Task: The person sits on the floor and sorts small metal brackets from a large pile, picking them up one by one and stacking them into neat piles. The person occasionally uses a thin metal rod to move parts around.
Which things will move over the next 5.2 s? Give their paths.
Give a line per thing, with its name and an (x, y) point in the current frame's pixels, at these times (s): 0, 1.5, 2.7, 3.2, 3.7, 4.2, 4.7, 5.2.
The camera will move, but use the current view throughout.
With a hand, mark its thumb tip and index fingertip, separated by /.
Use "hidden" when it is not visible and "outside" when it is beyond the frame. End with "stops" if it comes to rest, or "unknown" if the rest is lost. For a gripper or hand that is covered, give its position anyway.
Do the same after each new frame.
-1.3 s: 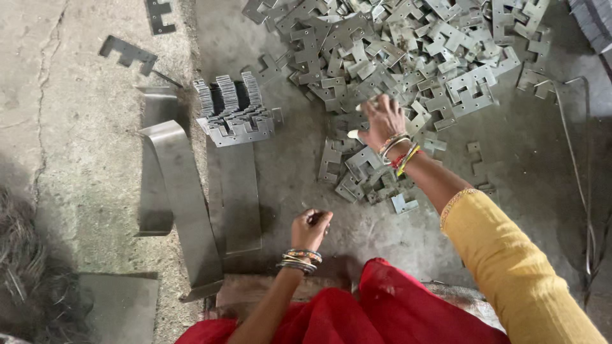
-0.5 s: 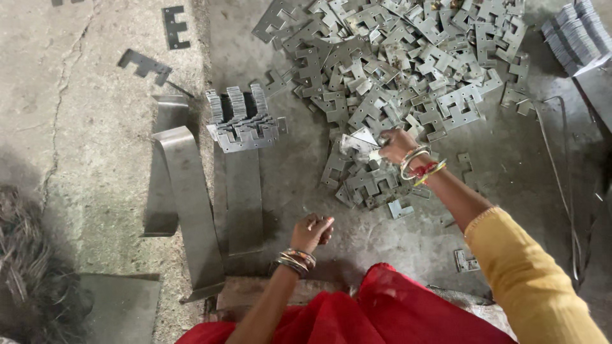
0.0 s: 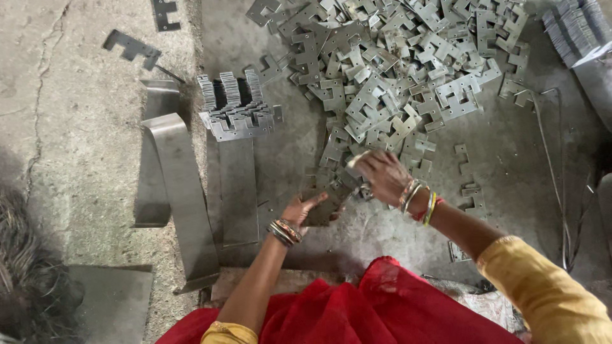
handful of E-shaped metal brackets: (323, 205) (328, 210) (343, 206) (331, 197) (331, 193) (326, 189) (329, 185) (321, 187)
left hand: (327, 192)/(336, 190) (332, 197)/(330, 188) (352, 203)/(345, 193) (326, 192)/(327, 186) (335, 197)/(335, 184) (299, 171)/(337, 175) (299, 171)/(335, 171) (290, 176)/(331, 176)
right hand: (370, 178)/(351, 161) (388, 144)/(380, 128) (385, 163)/(389, 148) (386, 169)/(387, 157) (410, 132)/(417, 116) (386, 145)/(386, 123) (399, 128)/(401, 120) (384, 153)/(399, 126)

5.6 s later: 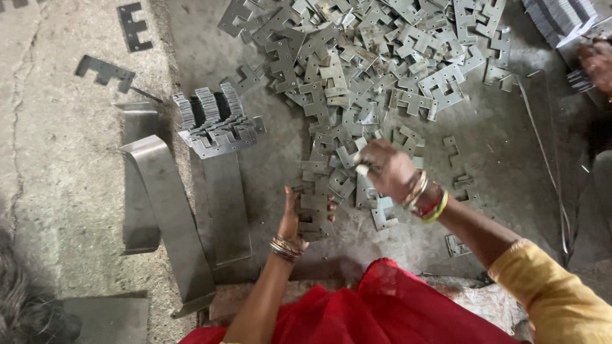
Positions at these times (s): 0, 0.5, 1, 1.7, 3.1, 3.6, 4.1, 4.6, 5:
handful of E-shaped metal brackets: (314, 203) (314, 203) (309, 204) (305, 207) (309, 207) (304, 216) (306, 216) (314, 216) (317, 216)
left hand: (284, 187)/(323, 187) (283, 188)/(323, 189) (280, 193)/(316, 190) (272, 198)/(312, 194) (279, 198)/(315, 195) (273, 203)/(312, 200) (276, 205)/(317, 209) (287, 198)/(327, 203) (291, 197)/(330, 204)
right hand: (369, 170)/(363, 156) (373, 180)/(388, 153) (360, 177)/(368, 158) (364, 160)/(358, 143) (357, 177)/(348, 158) (360, 146)/(342, 137) (383, 138)/(368, 127) (400, 158)/(381, 143) (407, 165)/(391, 151)

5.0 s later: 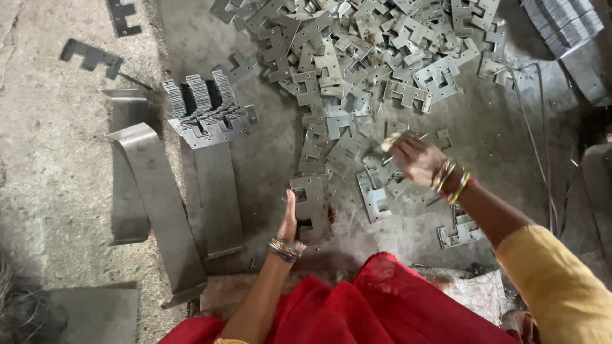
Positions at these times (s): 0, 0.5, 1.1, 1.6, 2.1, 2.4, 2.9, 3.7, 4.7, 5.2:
handful of E-shaped metal brackets: (311, 208) (319, 209) (319, 210) (313, 210) (314, 208) (310, 212) (310, 212) (301, 217) (345, 214) (350, 217)
narrow E-shaped metal bracket: hidden hidden hidden hidden hidden (398, 145) (402, 155) (520, 142) stops
left hand: (285, 189)/(324, 197) (299, 191)/(332, 205) (295, 189)/(329, 197) (293, 196)/(325, 203) (289, 196)/(326, 198) (299, 202)/(322, 209) (298, 202)/(324, 205) (288, 208)/(314, 208) (330, 231)/(342, 204) (342, 203)/(337, 197)
right hand: (402, 158)/(386, 144) (363, 202)/(375, 180) (393, 203)/(377, 186) (381, 183)/(393, 161) (346, 208)/(352, 184) (378, 162)/(399, 156) (407, 171)/(409, 156) (397, 165)/(408, 155) (388, 216)/(395, 177) (368, 233)/(369, 205)

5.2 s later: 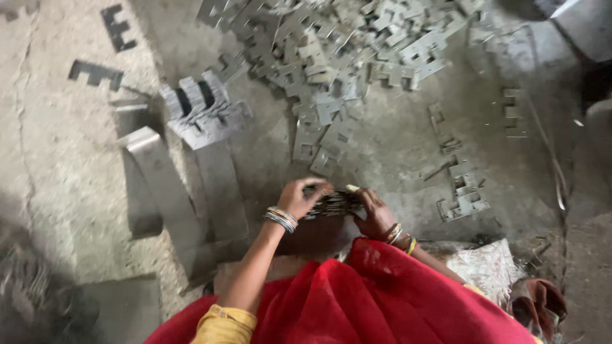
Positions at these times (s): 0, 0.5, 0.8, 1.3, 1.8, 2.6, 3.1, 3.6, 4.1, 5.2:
handful of E-shaped metal brackets: (335, 203) (334, 202) (333, 201) (331, 208) (262, 193) (184, 135) (188, 134) (178, 135) (183, 138) hidden
large stack of E-shaped brackets: (203, 110) (203, 110) (203, 110) (203, 110) (203, 110) (203, 110) (199, 114) (191, 115) (193, 114) (187, 110)
left hand: (324, 190)/(322, 184) (293, 176)/(315, 165) (302, 178)/(317, 166) (270, 248)/(249, 222) (257, 250)/(237, 229) (254, 245)/(237, 232) (131, 125)/(132, 117) (108, 117)/(137, 104) (113, 94)/(134, 85) (296, 154)/(281, 140)
right hand: (354, 217)/(352, 190) (346, 215)/(355, 178) (341, 216)/(346, 182) (340, 220)/(339, 194) (273, 207)/(269, 171) (187, 159)/(162, 123) (198, 150)/(219, 87) (176, 152)/(200, 89) (170, 131)/(192, 75) (345, 140)/(339, 120)

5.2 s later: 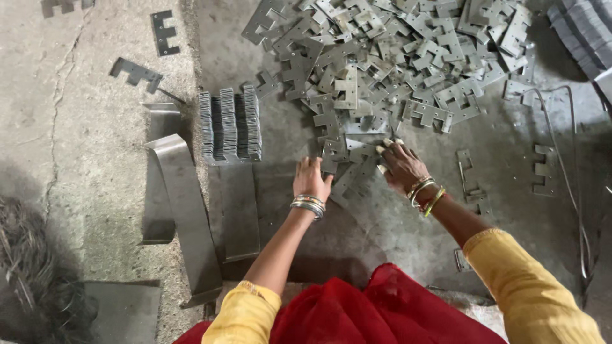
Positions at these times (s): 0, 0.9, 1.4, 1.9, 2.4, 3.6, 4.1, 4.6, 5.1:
bent thin metal rod: (557, 172) (557, 172) (557, 172) (557, 172) (557, 172) hidden (373, 129) (319, 93) (385, 117)
bent E-shaped metal bracket: (331, 158) (332, 169) (360, 202) (407, 218) hidden hidden hidden hidden hidden
left hand: (331, 176)/(319, 160) (332, 181)/(327, 173) (357, 213)/(353, 205) (389, 237)/(384, 223) (354, 242)/(352, 236) (324, 222)/(307, 208) (320, 223)/(300, 207) (322, 224)/(301, 208) (321, 219)/(300, 204)
right hand: (382, 169)/(378, 148) (500, 226)/(511, 221) (522, 244)/(549, 236) (424, 214)/(425, 207) (499, 203)/(503, 207) (442, 167)/(449, 147) (445, 181)/(441, 168) (381, 149)/(380, 130) (436, 187)/(446, 173)

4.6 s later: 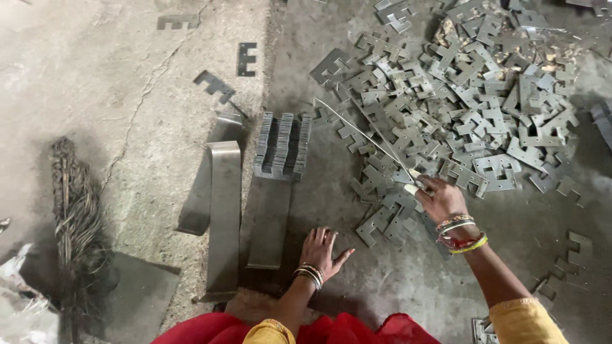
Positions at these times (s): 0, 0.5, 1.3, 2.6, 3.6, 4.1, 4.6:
bent thin metal rod: (368, 139) (427, 170) (410, 40) (371, 126) (432, 232) (437, 154) (420, 204)
left hand: (352, 251)/(334, 232) (352, 246)/(334, 228) (352, 239)/(335, 222) (350, 248)/(333, 229) (356, 225)/(340, 201) (371, 244)/(353, 215) (376, 251)/(363, 226)
right hand: (420, 193)/(421, 177) (472, 242)/(485, 232) (403, 79)/(413, 73) (413, 183)/(415, 170) (501, 303)/(513, 293) (453, 218)/(454, 205) (445, 292)/(456, 279)

